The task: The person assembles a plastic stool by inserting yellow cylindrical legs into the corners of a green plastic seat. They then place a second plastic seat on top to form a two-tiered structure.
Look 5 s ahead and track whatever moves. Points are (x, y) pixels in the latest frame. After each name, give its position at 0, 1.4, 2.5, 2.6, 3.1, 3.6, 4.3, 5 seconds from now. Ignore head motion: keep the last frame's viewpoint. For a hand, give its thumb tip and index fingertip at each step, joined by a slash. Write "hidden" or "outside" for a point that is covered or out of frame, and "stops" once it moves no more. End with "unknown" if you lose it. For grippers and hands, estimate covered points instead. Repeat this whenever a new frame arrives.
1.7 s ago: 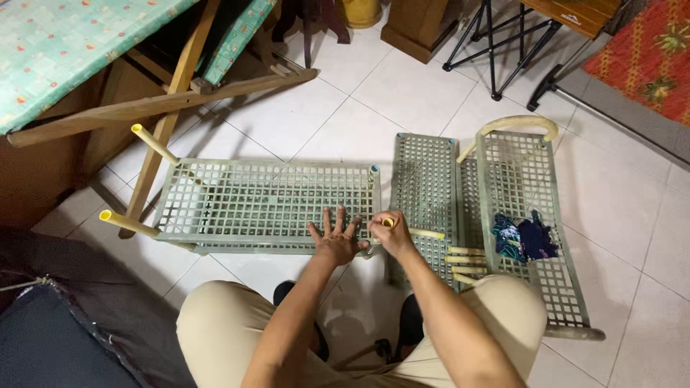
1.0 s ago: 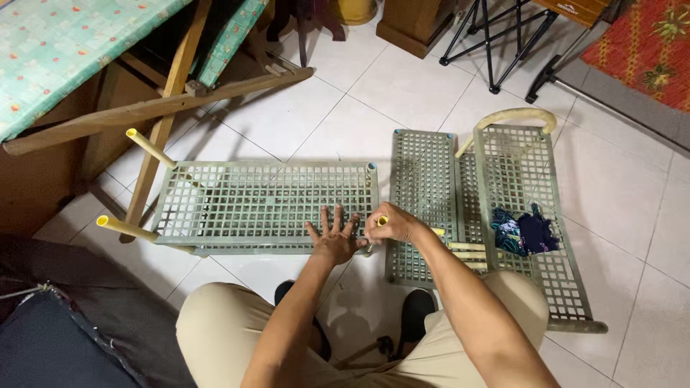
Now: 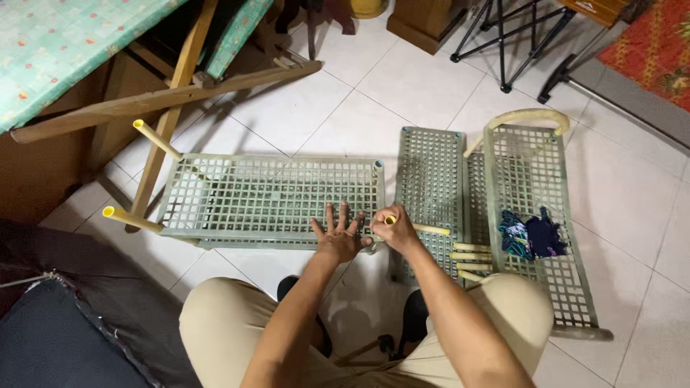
right hand: (372, 224)/(386, 231) (366, 227)/(375, 235) (371, 230)/(386, 235) (372, 223)/(382, 231) (368, 224)/(375, 231) (374, 219)/(383, 228) (372, 230)/(388, 233) (370, 238)/(380, 240)

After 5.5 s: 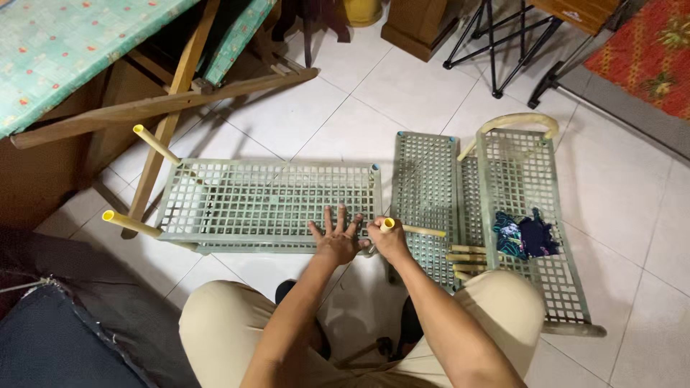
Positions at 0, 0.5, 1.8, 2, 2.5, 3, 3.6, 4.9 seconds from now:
left hand: (369, 242)/(359, 215) (369, 244)/(359, 216) (369, 241)/(358, 214) (369, 242)/(358, 216) (369, 240)/(359, 213) (367, 241)/(357, 214) (369, 241)/(359, 213) (355, 233)/(343, 213)
right hand: (371, 225)/(377, 236) (368, 226)/(376, 233) (374, 217)/(377, 227) (369, 236)/(376, 239) (374, 217)/(377, 227) (369, 238)/(370, 238) (367, 218)/(375, 228) (373, 239)/(375, 229)

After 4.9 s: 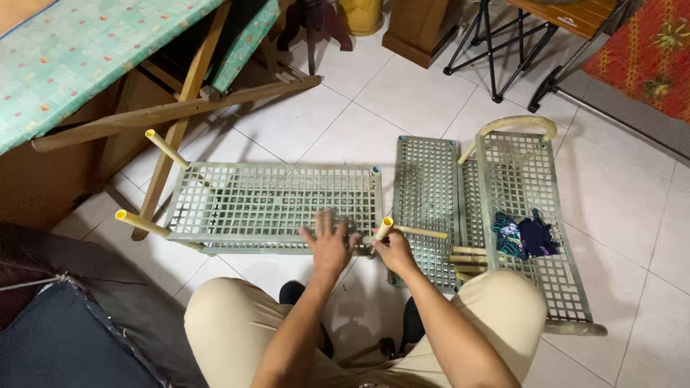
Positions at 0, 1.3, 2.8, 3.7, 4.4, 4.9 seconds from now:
green plastic lattice rack with yellow legs: (278, 203) (293, 194) (293, 194) (291, 195) (285, 202) (281, 207)
yellow plastic tube leg: (383, 231) (375, 251) (343, 297) stops
yellow plastic tube leg: (422, 232) (422, 232) (428, 229) (417, 223) (402, 203) (399, 216)
left hand: (356, 235)/(343, 216) (306, 226)/(286, 216) (363, 246)/(377, 236) (364, 246)/(371, 226) (359, 243)/(366, 234) (363, 242)/(366, 224)
right hand: (373, 242)/(376, 232) (366, 262)/(370, 252) (431, 240)/(423, 231) (420, 236)/(420, 230) (398, 209)/(402, 201) (394, 222)/(397, 211)

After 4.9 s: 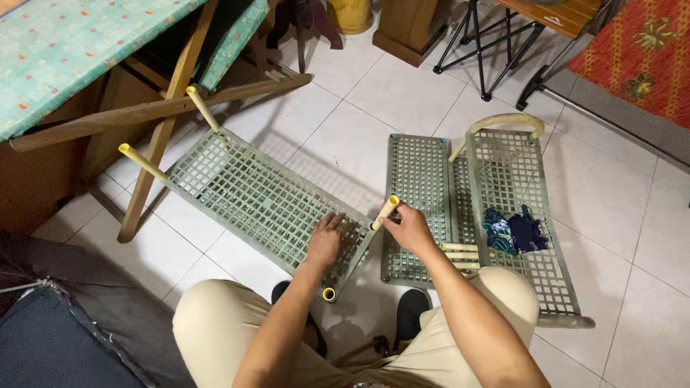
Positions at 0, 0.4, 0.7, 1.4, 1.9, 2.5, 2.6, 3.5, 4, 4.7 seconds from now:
left hand: (351, 239)/(354, 222) (354, 241)/(354, 225) (354, 240)/(355, 225) (367, 237)/(365, 215) (372, 246)/(369, 217) (374, 244)/(369, 214) (374, 245)/(370, 215) stops
right hand: (381, 219)/(384, 208) (376, 220)/(381, 212) (375, 221)/(380, 213) (368, 215)/(364, 198) (363, 209)/(373, 220) (372, 196)/(377, 211) (369, 199)/(373, 214) (370, 199)/(377, 214) (376, 208)/(382, 219) (372, 218)/(385, 219)

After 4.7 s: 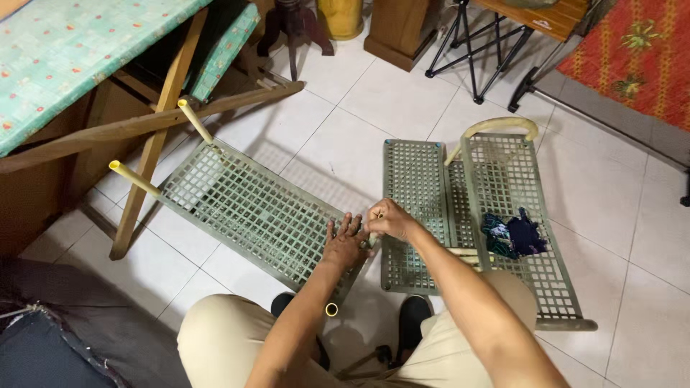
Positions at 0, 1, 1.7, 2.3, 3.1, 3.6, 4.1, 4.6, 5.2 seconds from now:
right hand: (368, 228)/(381, 229) (372, 224)/(377, 232) (366, 233)/(376, 232) (364, 211)/(373, 223) (369, 207)/(375, 219) (364, 218)/(372, 229) (362, 228)/(371, 232) (369, 211)/(374, 221) (364, 222)/(376, 227)

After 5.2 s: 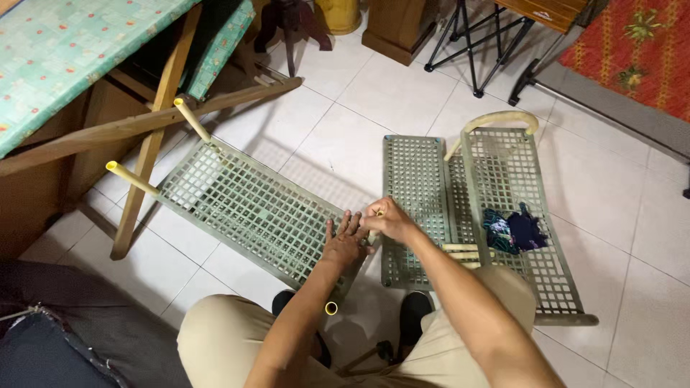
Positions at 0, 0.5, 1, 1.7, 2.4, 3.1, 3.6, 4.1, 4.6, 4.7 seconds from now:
left hand: (373, 251)/(367, 223) (370, 252)/(365, 223) (371, 252)/(366, 223) (370, 252)/(365, 223) (370, 251)/(365, 224) (360, 245)/(355, 218) (335, 264)/(337, 229) (339, 265)/(336, 232) stops
right hand: (363, 222)/(375, 228) (361, 214)/(367, 224) (365, 206)/(370, 220) (360, 212)/(370, 226) (360, 220)/(370, 229) (366, 232)/(368, 229) (371, 231)/(380, 227) (372, 234)/(377, 230) (373, 230)/(375, 223) (377, 231)/(378, 219)

